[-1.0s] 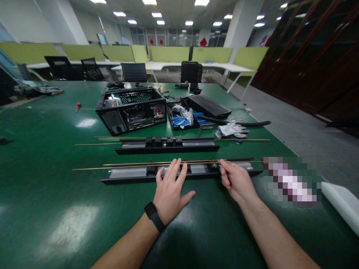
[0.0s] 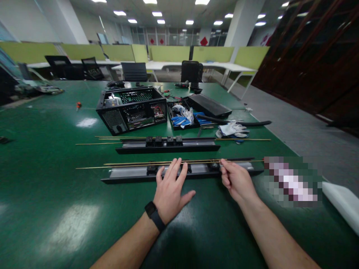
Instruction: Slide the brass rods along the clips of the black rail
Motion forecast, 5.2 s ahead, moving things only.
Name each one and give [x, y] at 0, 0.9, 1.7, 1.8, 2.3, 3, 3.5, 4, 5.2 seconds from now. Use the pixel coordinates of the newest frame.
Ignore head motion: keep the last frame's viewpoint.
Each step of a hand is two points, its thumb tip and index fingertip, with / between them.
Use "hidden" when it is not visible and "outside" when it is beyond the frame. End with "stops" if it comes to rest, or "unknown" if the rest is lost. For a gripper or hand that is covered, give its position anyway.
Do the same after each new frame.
long thin brass rod: [188, 162] [190, 162] [191, 162] [192, 162] [191, 162] [193, 162] [194, 162] stops

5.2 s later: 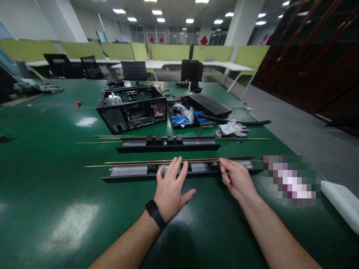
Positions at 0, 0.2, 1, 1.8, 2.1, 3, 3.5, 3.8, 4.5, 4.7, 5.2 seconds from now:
long thin brass rod: [197, 161] [199, 161] [201, 161] [202, 161] [202, 161] [203, 161] [205, 160] [206, 161] [208, 160] stops

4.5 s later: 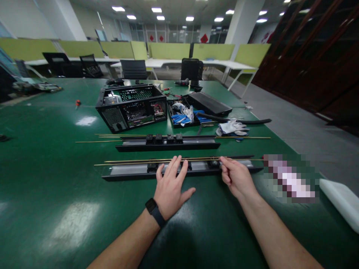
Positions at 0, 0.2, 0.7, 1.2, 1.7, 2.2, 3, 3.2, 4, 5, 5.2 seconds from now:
long thin brass rod: [208, 159] [208, 159] [209, 159] [211, 159] [211, 159] [213, 159] [214, 159] stops

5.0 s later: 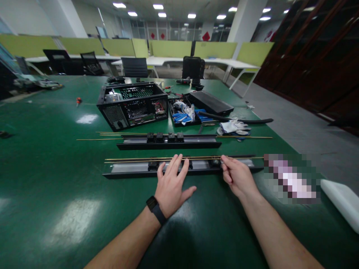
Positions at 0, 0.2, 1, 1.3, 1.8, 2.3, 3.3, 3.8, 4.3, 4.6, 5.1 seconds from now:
long thin brass rod: [218, 158] [218, 158] [219, 158] [219, 158] [221, 158] [221, 158] [224, 159] [223, 158] [225, 159] stops

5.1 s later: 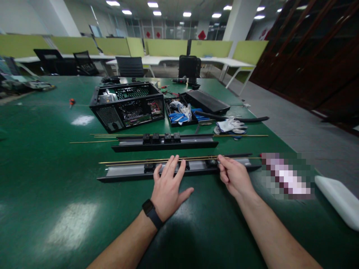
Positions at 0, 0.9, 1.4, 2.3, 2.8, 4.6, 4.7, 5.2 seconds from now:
right hand: [219, 155]/[223, 164] [219, 155]/[223, 164] [217, 156]/[217, 159] [219, 155]/[222, 165] stops

